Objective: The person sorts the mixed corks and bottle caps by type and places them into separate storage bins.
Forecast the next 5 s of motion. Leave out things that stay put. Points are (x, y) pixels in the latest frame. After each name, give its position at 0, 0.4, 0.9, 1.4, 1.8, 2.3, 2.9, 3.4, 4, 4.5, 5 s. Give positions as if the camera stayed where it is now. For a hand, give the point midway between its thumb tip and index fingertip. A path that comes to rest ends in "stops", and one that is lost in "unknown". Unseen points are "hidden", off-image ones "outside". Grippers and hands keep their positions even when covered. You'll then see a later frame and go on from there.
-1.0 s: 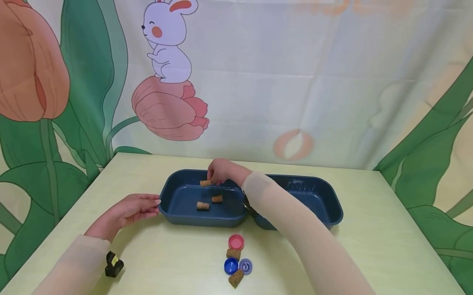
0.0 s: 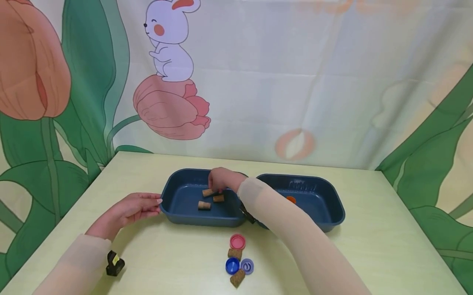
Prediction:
right hand: (210, 185) (211, 186) (212, 181) (218, 168) (236, 172) (252, 188) (259, 217) (254, 234) (248, 250) (245, 252) (244, 254)

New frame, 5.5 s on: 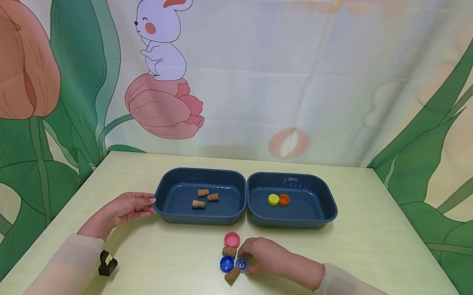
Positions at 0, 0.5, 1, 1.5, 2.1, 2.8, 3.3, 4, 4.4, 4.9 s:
lavender bottle cap: (242, 264) (252, 259) (274, 247) (296, 231) (310, 206) (313, 186) (308, 173) (300, 184) (297, 189) (295, 193)
right hand: (238, 252) (246, 249) (264, 238) (285, 224) (297, 201) (301, 183) (296, 172) (288, 179) (286, 185) (284, 188)

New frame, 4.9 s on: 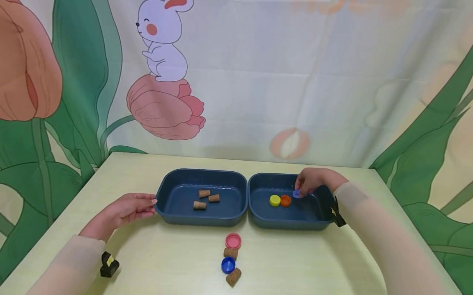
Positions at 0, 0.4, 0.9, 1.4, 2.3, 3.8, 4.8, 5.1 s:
right hand: (286, 189) (286, 192) (285, 194) (285, 196) (291, 175) (238, 227) (231, 229) (231, 229)

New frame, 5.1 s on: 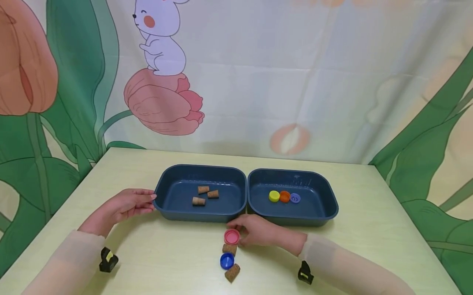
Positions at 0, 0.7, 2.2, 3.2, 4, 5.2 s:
pink bottle cap: (232, 237) (232, 236) (257, 229) (290, 218) (298, 192) (289, 178)
right hand: (229, 225) (229, 226) (251, 221) (279, 213) (287, 191) (279, 176)

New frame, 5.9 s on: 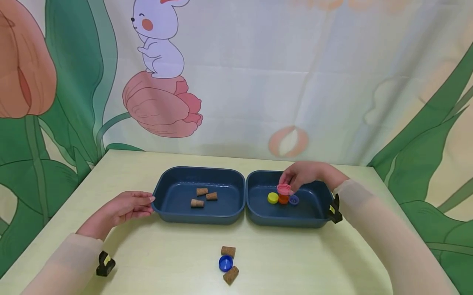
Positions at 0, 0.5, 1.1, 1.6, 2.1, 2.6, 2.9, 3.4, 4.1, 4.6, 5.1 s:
pink bottle cap: (285, 189) (283, 197) (280, 202) (279, 205) stops
right hand: (274, 185) (273, 192) (271, 197) (270, 199) (269, 201) (268, 199) (270, 194) (279, 179) (296, 176) (289, 189) (274, 211)

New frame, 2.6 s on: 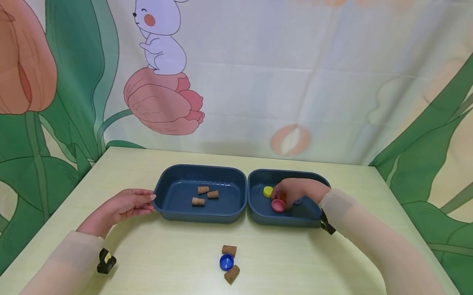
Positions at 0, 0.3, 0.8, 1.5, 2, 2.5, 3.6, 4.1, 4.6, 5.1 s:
right hand: (269, 198) (272, 193) (281, 178) (299, 176) (292, 188) (276, 210) (236, 231) (230, 237) (229, 238) (226, 239)

